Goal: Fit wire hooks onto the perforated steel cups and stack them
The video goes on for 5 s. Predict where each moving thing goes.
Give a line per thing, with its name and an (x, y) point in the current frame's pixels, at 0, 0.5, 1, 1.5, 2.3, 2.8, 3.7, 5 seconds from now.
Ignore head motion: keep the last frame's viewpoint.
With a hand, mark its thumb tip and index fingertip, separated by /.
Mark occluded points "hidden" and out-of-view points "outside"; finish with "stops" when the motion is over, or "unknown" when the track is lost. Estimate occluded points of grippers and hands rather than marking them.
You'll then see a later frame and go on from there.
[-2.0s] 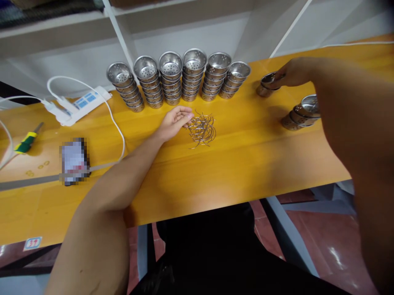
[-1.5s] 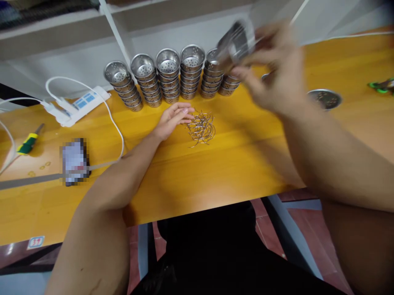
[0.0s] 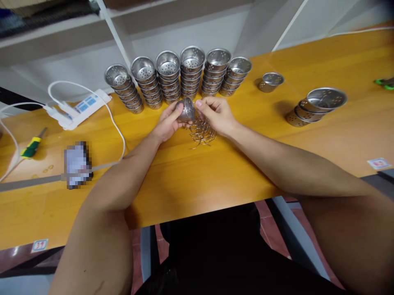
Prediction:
perforated steel cup: (186, 111) (186, 110) (214, 84) (244, 56) (243, 59) stops
perforated steel cup: (270, 82) (270, 82) (270, 82) (270, 82) (265, 91) (263, 95) (184, 123) (186, 120)
left hand: (184, 100)/(187, 106) (187, 106)/(184, 105) (189, 102)/(188, 108) (190, 103)/(187, 109) (191, 106)/(188, 110) (192, 106)/(188, 110) (186, 98)/(190, 115) (181, 93)/(190, 114)
right hand: (198, 102)/(201, 115) (190, 126)/(190, 102) unknown

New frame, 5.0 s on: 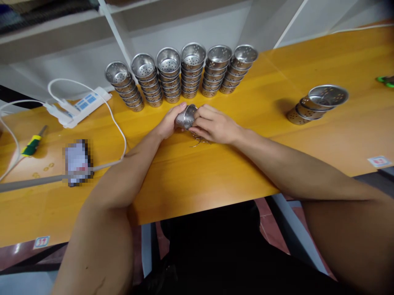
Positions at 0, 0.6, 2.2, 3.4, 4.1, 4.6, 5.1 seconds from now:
perforated steel cup: (187, 117) (178, 106) (254, 42) (247, 47) stops
perforated steel cup: (326, 98) (326, 98) hidden (317, 102) (269, 99) (204, 98) (181, 109)
perforated steel cup: (309, 109) (309, 109) (309, 109) (305, 109) (266, 111) (272, 110) (272, 110)
perforated steel cup: (297, 116) (297, 116) (297, 116) (296, 116) (261, 118) stops
left hand: (181, 91)/(191, 112) (171, 88)/(184, 103) (190, 100)/(190, 110) (192, 105)/(190, 111) (192, 106)/(191, 112) (191, 115)/(193, 104) (180, 94)/(187, 107)
right hand: (190, 131)/(188, 130) (195, 129)/(198, 127) (239, 52)/(253, 40) (291, 107)/(299, 98) (259, 108)/(250, 99) (198, 117)/(192, 88) (185, 119)/(178, 100)

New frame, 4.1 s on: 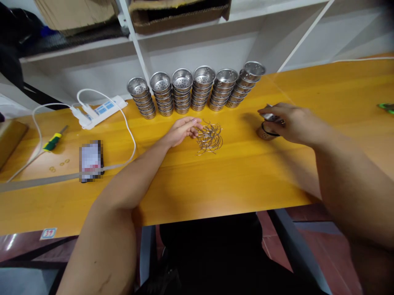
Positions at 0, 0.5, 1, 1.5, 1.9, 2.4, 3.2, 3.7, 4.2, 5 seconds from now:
perforated steel cup: (273, 116) (214, 112) (191, 120) (194, 122) (193, 121) (183, 116) (229, 104) (255, 96) (253, 99) (253, 99)
perforated steel cup: (271, 127) (275, 126) (275, 126) (275, 126) (275, 126) (275, 126) (275, 126) (275, 126) (275, 126) (275, 103)
left hand: (201, 117)/(199, 122) (200, 125)/(202, 116) (190, 106)/(196, 118) (196, 113)/(197, 119) (193, 110)/(196, 118) (174, 101)/(190, 110) (192, 103)/(198, 119) (199, 112)/(196, 120) (200, 115)/(196, 121) (200, 115)/(197, 121)
right hand: (264, 124)/(255, 115) (206, 128)/(202, 102) (194, 128)/(189, 111) (192, 121)/(209, 127) (201, 113)/(212, 123) (197, 135)/(209, 135) unknown

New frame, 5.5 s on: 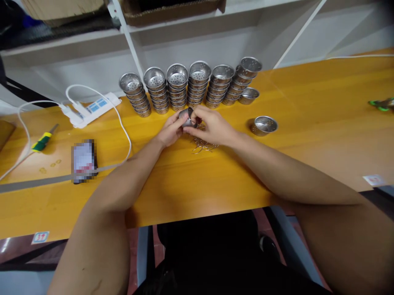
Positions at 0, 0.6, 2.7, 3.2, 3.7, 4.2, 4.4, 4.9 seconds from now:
perforated steel cup: (188, 118) (190, 120) hidden (255, 87) stops
perforated steel cup: (264, 125) (264, 125) (264, 125) (264, 125) (264, 125) (254, 124) (231, 123) (194, 116)
left hand: (191, 111)/(190, 117) (195, 117)/(192, 115) (176, 99)/(195, 116) (180, 100)/(194, 117) (181, 101)/(195, 117) (189, 105)/(195, 118) (197, 123)/(198, 115) (195, 124)/(191, 112)
right hand: (183, 130)/(195, 125) (189, 123)/(204, 127) unknown

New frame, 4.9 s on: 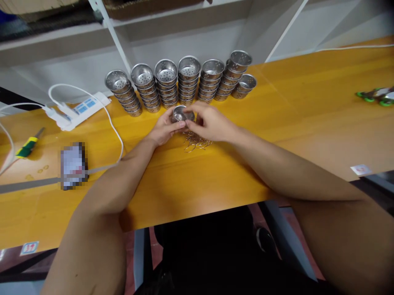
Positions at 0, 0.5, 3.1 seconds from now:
perforated steel cup: (182, 116) (183, 116) (171, 113)
left hand: (187, 123)/(183, 110) (186, 120)/(186, 108) (164, 92)/(183, 107)
right hand: (184, 124)/(184, 118) (179, 113)/(190, 121) unknown

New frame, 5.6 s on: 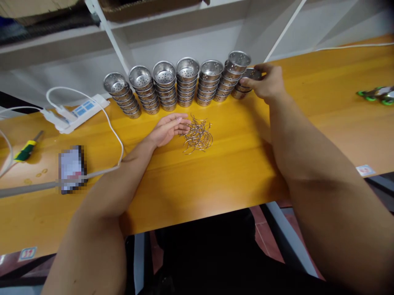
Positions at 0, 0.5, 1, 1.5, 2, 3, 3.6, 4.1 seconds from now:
perforated steel cup: (115, 84) (115, 84) (116, 84) (103, 64) (165, 114) (170, 116) stops
left hand: (185, 117)/(185, 118) (179, 110)/(173, 117) (126, 100)/(101, 77) (130, 78)/(84, 50) (179, 122)/(164, 106) (181, 126)/(169, 106) (182, 127)/(170, 107) (181, 128)/(170, 110)
right hand: (238, 83)/(250, 69) (273, 61)/(263, 65) (266, 77)/(259, 80) (268, 75)/(260, 80) (221, 88)/(225, 86) (194, 136)/(192, 136) (192, 128)/(195, 129) (193, 123)/(194, 121)

